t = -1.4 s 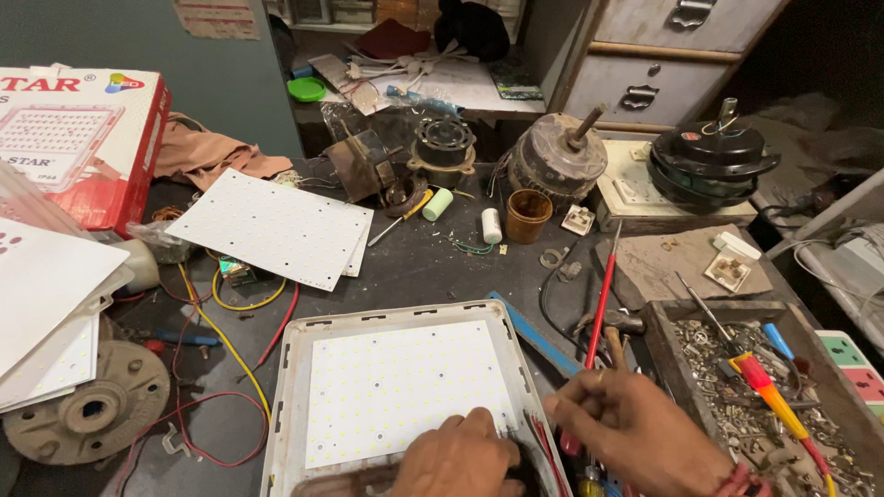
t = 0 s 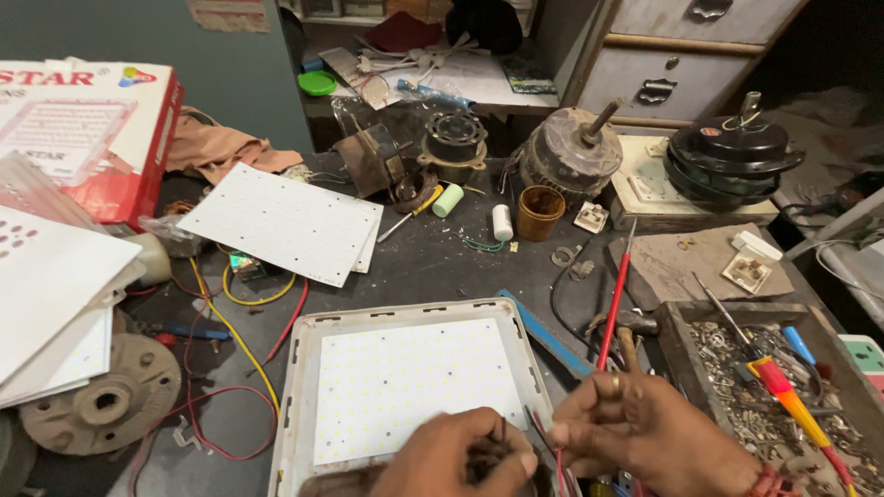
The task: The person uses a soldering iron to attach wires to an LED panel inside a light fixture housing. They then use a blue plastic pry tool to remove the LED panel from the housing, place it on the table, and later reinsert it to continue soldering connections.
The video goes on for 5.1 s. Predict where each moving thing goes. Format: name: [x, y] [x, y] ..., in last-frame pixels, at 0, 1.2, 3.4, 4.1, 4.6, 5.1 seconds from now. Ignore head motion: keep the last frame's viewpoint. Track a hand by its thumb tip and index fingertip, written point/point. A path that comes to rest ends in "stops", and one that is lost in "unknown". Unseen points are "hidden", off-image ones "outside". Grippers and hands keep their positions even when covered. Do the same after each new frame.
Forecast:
small green driver circuit board: [247, 265] [247, 265] [247, 265] [247, 265] [247, 265] [222, 243]
left hand: [525, 466]/[509, 459] [534, 476]/[524, 472] [329, 348]/[320, 340] [267, 375]/[268, 386] [160, 337]/[143, 334] [251, 254]/[213, 234]
right hand: [557, 425]/[558, 426] [583, 365]/[590, 380] [667, 363]/[672, 358] [590, 386]/[602, 399] unknown

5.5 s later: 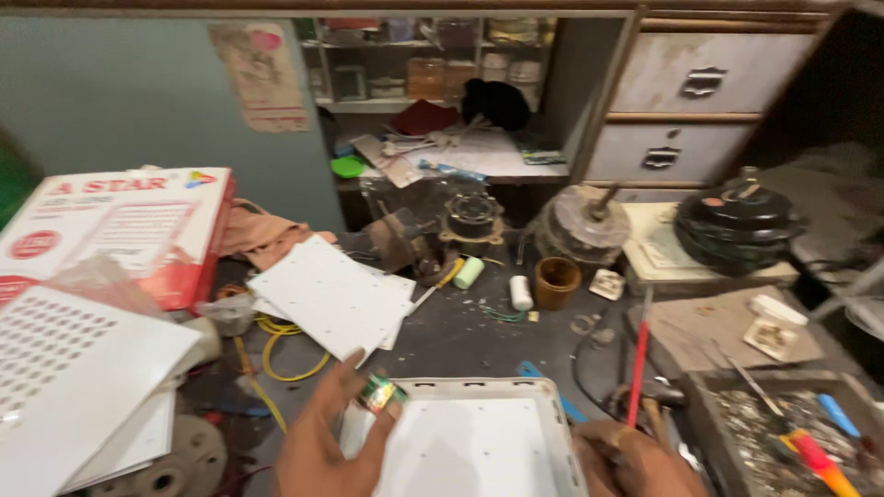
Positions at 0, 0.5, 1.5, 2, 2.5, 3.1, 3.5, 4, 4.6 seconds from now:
red and yellow soldering iron: [812, 456] [812, 456] [812, 456] [812, 456] [812, 456] [807, 466] outside [750, 469] [747, 470]
small green driver circuit board: [380, 395] outside outside outside [472, 496] [464, 496] stops
light fixture housing with LED panel: [467, 453] [467, 453] [467, 453] [433, 466] [431, 450] stops
left hand: [390, 404]/[359, 353] outside/[507, 443] [464, 481]/[455, 482] [471, 489]/[466, 477] [485, 486]/[482, 471] [476, 486]/[475, 477] [476, 488]/[474, 478] [477, 488]/[475, 474] [476, 491]/[471, 482]
right hand: [565, 440]/[565, 432] [541, 454]/[531, 454] outside [562, 479]/[572, 484] [782, 433]/[763, 432] [867, 464]/[827, 452] outside/[883, 427] [761, 408]/[776, 400] [758, 418]/[781, 414]

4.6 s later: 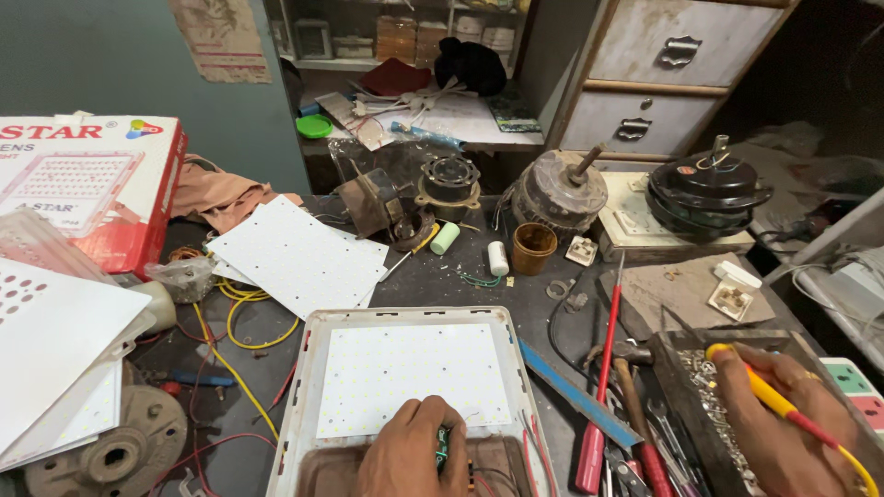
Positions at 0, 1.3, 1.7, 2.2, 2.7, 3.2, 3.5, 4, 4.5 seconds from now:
red and yellow soldering iron: [753, 380] [790, 390] [780, 375] [755, 375] [766, 352] [695, 415] [662, 426] [640, 435] [634, 437]
small green driver circuit board: [442, 446] [440, 445] [441, 444] [438, 445] [452, 448] [478, 461] [478, 457] stops
left hand: [454, 438]/[449, 429] [453, 436]/[450, 424] [453, 436]/[449, 425] [451, 437]/[447, 423] [464, 443]/[466, 432] [482, 449]/[479, 432] stops
right hand: [720, 362]/[740, 360] [793, 377]/[781, 389] [785, 361]/[766, 375] [734, 347]/[723, 355] [758, 340]/[739, 349] [706, 397]/[687, 401] [658, 418]/[656, 415] [633, 426]/[633, 423] [628, 426]/[629, 425]

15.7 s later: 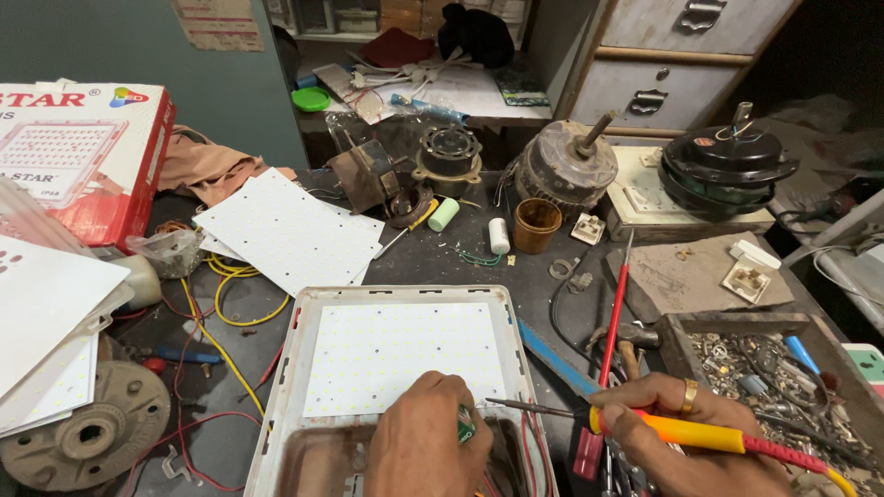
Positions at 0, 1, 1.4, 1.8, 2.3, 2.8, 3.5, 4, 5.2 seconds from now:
red and yellow soldering iron: [627, 424] [616, 426] [616, 425] [616, 425] [615, 425] [636, 413] [731, 364] stops
small green driver circuit board: [466, 427] [464, 427] [466, 425] [464, 426] [463, 426] [455, 420] [219, 409] [195, 461] [195, 461]
left hand: [474, 427]/[461, 412] [467, 431]/[464, 414] [468, 429]/[464, 414] [468, 429]/[463, 412] [469, 432]/[461, 411] [467, 426]/[459, 402] [252, 405]/[239, 396] [412, 428]/[408, 406] [532, 486]/[499, 480]
right hand: [615, 417]/[614, 412] [604, 419]/[603, 415] [604, 421]/[604, 414] [604, 421]/[603, 414] [605, 421]/[605, 414] [628, 410]/[626, 402] [748, 347]/[723, 350] stops

